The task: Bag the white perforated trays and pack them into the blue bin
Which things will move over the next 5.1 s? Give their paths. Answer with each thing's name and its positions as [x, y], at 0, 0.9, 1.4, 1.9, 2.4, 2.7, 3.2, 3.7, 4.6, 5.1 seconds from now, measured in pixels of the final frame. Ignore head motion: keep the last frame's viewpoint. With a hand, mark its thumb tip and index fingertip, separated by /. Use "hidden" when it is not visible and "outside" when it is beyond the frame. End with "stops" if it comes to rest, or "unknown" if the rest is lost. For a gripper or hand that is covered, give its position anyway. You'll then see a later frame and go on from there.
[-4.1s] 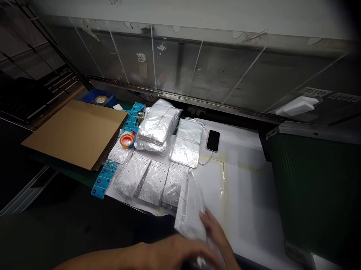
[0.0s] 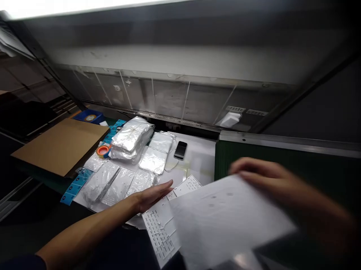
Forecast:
white perforated tray: [231, 221] [144, 210] [143, 196] [142, 183] [141, 172] [144, 174] [152, 192] [128, 206] [123, 209] [143, 202]
clear plastic bag: [157, 152] [157, 152] [156, 153] [154, 152] [141, 159] [135, 181] [136, 180] [141, 178] [132, 200] [147, 199]
left hand: [172, 181]/[185, 199] [141, 179]/[145, 181] [157, 167]/[157, 164] [152, 157]/[153, 158] [137, 166]/[141, 166] [123, 172]/[130, 170] [127, 168]/[133, 165] [125, 170]/[134, 168] [115, 199]/[128, 193] unknown
right hand: [231, 172]/[224, 173] [144, 205]/[161, 203] unknown

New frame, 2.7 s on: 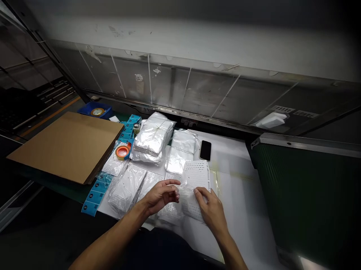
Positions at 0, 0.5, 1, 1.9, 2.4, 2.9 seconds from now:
white perforated tray: [197, 187] [223, 215] [192, 231] [193, 239] [202, 222] [208, 210]
clear plastic bag: [184, 195] [179, 191] [187, 190] [196, 224] [203, 216] [207, 210]
left hand: [177, 189]/[180, 184] [173, 180]/[175, 174] [174, 183]/[179, 179] [180, 226]/[185, 212] unknown
right hand: [197, 191]/[193, 193] [225, 218]/[223, 214] [200, 224]/[195, 221] unknown

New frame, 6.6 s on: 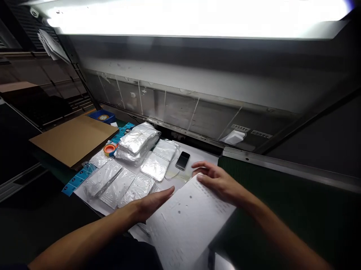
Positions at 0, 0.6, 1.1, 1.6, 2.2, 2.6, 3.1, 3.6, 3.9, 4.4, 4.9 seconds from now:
white perforated tray: [189, 224] [127, 208] [144, 217] [160, 226] [156, 213] [156, 206] [161, 186] [161, 184] [162, 178] [178, 181] [161, 195]
clear plastic bag: [160, 160] [160, 160] [160, 159] [161, 160] [160, 160] [160, 160] [161, 159] [152, 154] [153, 174] [162, 188] [180, 193]
left hand: [173, 187]/[185, 204] [125, 197]/[135, 197] [158, 170]/[158, 170] [157, 171]/[156, 170] [157, 173]/[157, 172] [158, 172]/[158, 171] [160, 168]/[159, 168] [151, 136]/[152, 138] [151, 153]/[152, 157] [154, 176]/[159, 173] [161, 172]/[167, 175]
right hand: [206, 177]/[198, 168] [152, 199]/[163, 199] unknown

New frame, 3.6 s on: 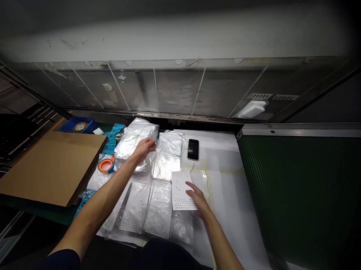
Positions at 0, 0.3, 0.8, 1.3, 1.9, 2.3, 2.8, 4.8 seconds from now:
white perforated tray: [184, 191] [191, 193] [219, 197] [206, 225] [189, 261] [177, 263] outside [198, 238]
clear plastic bag: [160, 156] [174, 186] [190, 199] [212, 197] [196, 204] [182, 249] [163, 260] [201, 232]
left hand: [155, 140]/[156, 142] [170, 171]/[172, 173] [185, 199]/[186, 190] [190, 189]/[195, 187] [179, 215]/[177, 199] [162, 215]/[166, 202] [151, 231]/[162, 227] [188, 258]/[186, 234]
right hand: [188, 190]/[186, 182] [191, 195]/[190, 189] [224, 208]/[222, 198] unknown

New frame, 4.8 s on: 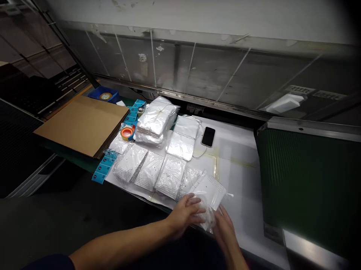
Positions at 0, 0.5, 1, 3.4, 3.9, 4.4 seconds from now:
white perforated tray: [206, 199] [199, 196] [193, 194] outside outside outside
clear plastic bag: [206, 199] [199, 196] [193, 194] outside outside outside
left hand: [200, 204]/[197, 193] [185, 216]/[180, 213] [190, 200]/[182, 204] outside unknown

